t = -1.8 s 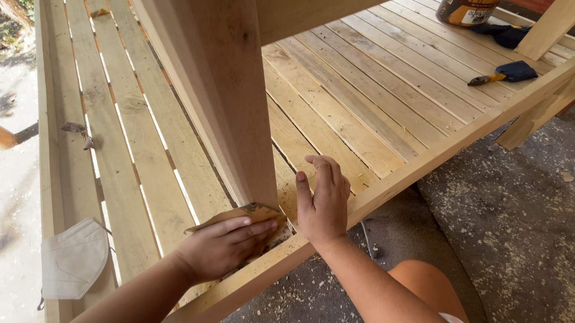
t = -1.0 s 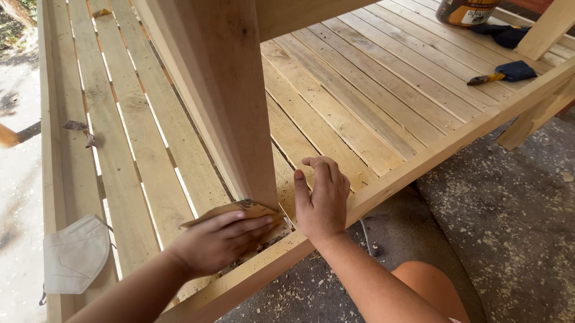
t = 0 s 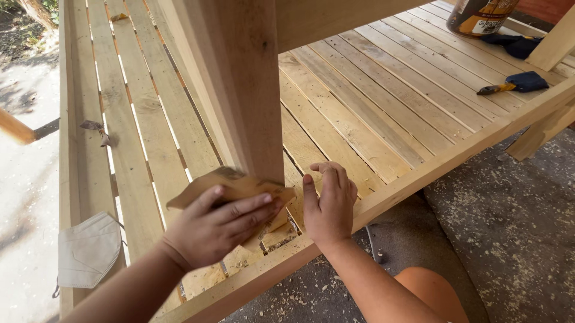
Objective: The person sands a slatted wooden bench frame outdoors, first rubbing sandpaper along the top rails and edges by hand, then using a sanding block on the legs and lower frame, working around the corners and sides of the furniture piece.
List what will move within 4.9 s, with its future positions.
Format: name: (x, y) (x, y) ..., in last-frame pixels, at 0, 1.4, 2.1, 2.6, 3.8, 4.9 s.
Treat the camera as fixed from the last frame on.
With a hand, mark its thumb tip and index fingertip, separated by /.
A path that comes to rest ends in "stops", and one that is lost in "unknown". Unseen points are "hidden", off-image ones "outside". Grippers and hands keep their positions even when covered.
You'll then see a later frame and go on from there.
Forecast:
folded sandpaper sheet, black with brown backing: (234, 190) (250, 212) (246, 213) (239, 201) (240, 190) (235, 192)
left hand: (248, 231)/(271, 214) (265, 250)/(283, 232) (256, 256)/(272, 237) (234, 239)/(260, 226) (250, 190)/(266, 194) (237, 189)/(254, 188)
right hand: (305, 176)/(313, 169) (311, 176)/(313, 171) (309, 175)/(312, 171) (313, 174)/(315, 168) (314, 165)/(318, 165) (279, 170)/(279, 144)

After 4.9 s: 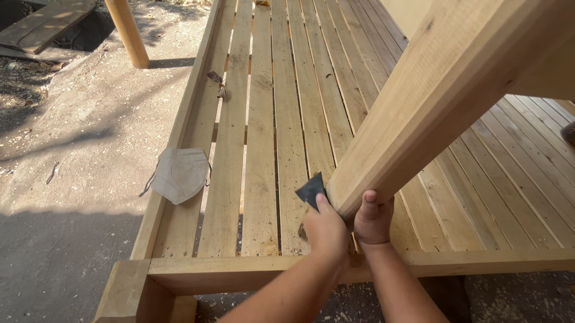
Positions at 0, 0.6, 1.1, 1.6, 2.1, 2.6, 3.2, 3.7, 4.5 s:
folded sandpaper sheet, black with brown backing: (312, 192) (310, 183) (318, 194) (313, 186) (311, 184) (327, 160) (313, 182) (311, 189) (309, 194)
left hand: (317, 191)/(327, 197) (319, 193)/(330, 202) (322, 191)/(331, 195) (320, 189)/(333, 196) (319, 193)/(327, 201) (328, 173)/(345, 178) (318, 182)/(328, 190) (317, 189)/(326, 198) (315, 190)/(324, 197)

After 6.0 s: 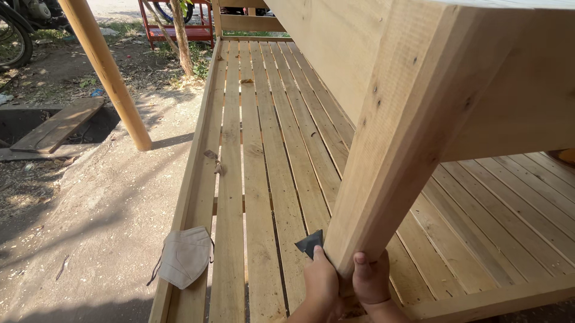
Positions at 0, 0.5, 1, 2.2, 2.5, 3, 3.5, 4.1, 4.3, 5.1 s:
folded sandpaper sheet, black with brown backing: (311, 244) (311, 246) (317, 223) (354, 151) (320, 246) (320, 251) (320, 256) (312, 257) (310, 257) (303, 258)
left hand: (314, 242)/(326, 250) (316, 251)/(324, 254) (323, 231)/(340, 236) (343, 150)/(360, 167) (336, 226)/(344, 243) (340, 236)/(342, 250) (338, 236)/(339, 250) (330, 237)/(331, 254) (332, 234)/(335, 252) (324, 239)/(328, 254)
right hand: (359, 256)/(354, 241) (360, 258)/(357, 236) (366, 248)/(356, 225) (361, 210)/(408, 182) (365, 211)/(414, 184) (362, 213)/(422, 182) (357, 217)/(414, 185) (357, 220)/(409, 191) (356, 220)/(406, 190) (352, 221)/(401, 193)

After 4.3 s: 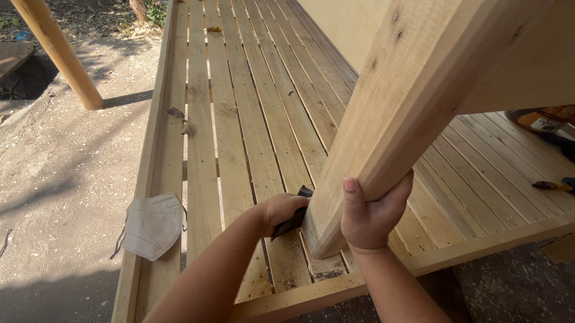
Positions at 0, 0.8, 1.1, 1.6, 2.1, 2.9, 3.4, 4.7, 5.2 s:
folded sandpaper sheet, black with brown backing: (291, 220) (285, 222) (293, 225) (291, 219) (283, 221) (287, 220) (291, 222) (309, 181) (297, 209)
left hand: (313, 197)/(316, 214) (306, 202)/(309, 217) (313, 201)/(312, 219) (313, 198)/(314, 216) (310, 200)/(315, 214) (311, 197)/(319, 211) (306, 199)/(311, 216) (323, 147)/(337, 163) (317, 182)/(319, 203)
right hand: (348, 182)/(398, 150) (344, 183)/(393, 154) (345, 182)/(393, 152) (344, 183)/(390, 152) (346, 185)/(394, 152) (346, 185)/(393, 156) (347, 185)/(395, 155) (370, 184)/(401, 139) (370, 183)/(402, 140)

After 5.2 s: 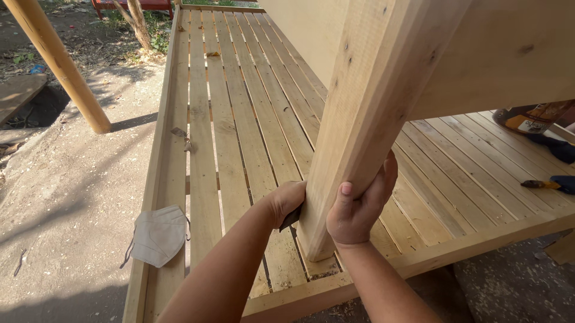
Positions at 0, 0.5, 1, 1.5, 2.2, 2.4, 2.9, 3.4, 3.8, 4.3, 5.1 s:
folded sandpaper sheet, black with brown backing: (292, 216) (292, 210) (285, 204) (298, 199) (298, 169) (309, 150) (304, 138) (310, 123) (314, 118) (306, 180) (311, 161)
left hand: (309, 189)/(312, 210) (306, 181)/(315, 199) (302, 180)/(314, 194) (309, 167)/(323, 180) (310, 132)/(333, 144) (316, 117)/(339, 131) (308, 101)/(336, 111) (304, 124)/(321, 151) (315, 137)/(331, 137) (312, 177)/(319, 158) (311, 144)/(330, 159)
right hand: (345, 183)/(374, 145) (345, 185)/(376, 145) (344, 186)/(373, 146) (339, 183)/(373, 146) (330, 183)/(380, 143) (332, 184)/(386, 143) (332, 183)/(385, 143) (331, 178)/(383, 143) (354, 179)/(384, 140) stops

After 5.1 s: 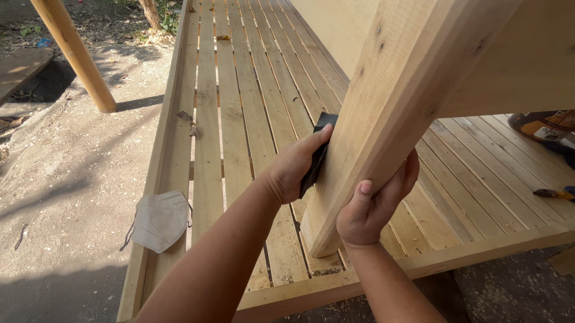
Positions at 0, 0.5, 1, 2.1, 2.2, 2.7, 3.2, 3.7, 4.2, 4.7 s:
folded sandpaper sheet, black with brown backing: (318, 156) (309, 180) (313, 205) (308, 183) (297, 199) (348, 30) (317, 6) outside outside (394, 24)
left hand: (320, 138)/(338, 155) (310, 194)/(332, 198) (319, 193)/(317, 172) (318, 177)/(325, 168) (304, 194)/(321, 199) (378, 13)/(371, 29) (383, 13)/(374, 23) outside (441, 67)/(451, 27) (455, 61)/(460, 47)
right hand: (365, 183)/(399, 142) (369, 182)/(387, 148) (372, 177)/(362, 148) (371, 173)/(348, 149) (378, 171)/(347, 152) (361, 162)/(328, 153) (386, 179)/(360, 194) (490, 87)/(493, 79) (573, 18)/(533, 27) outside

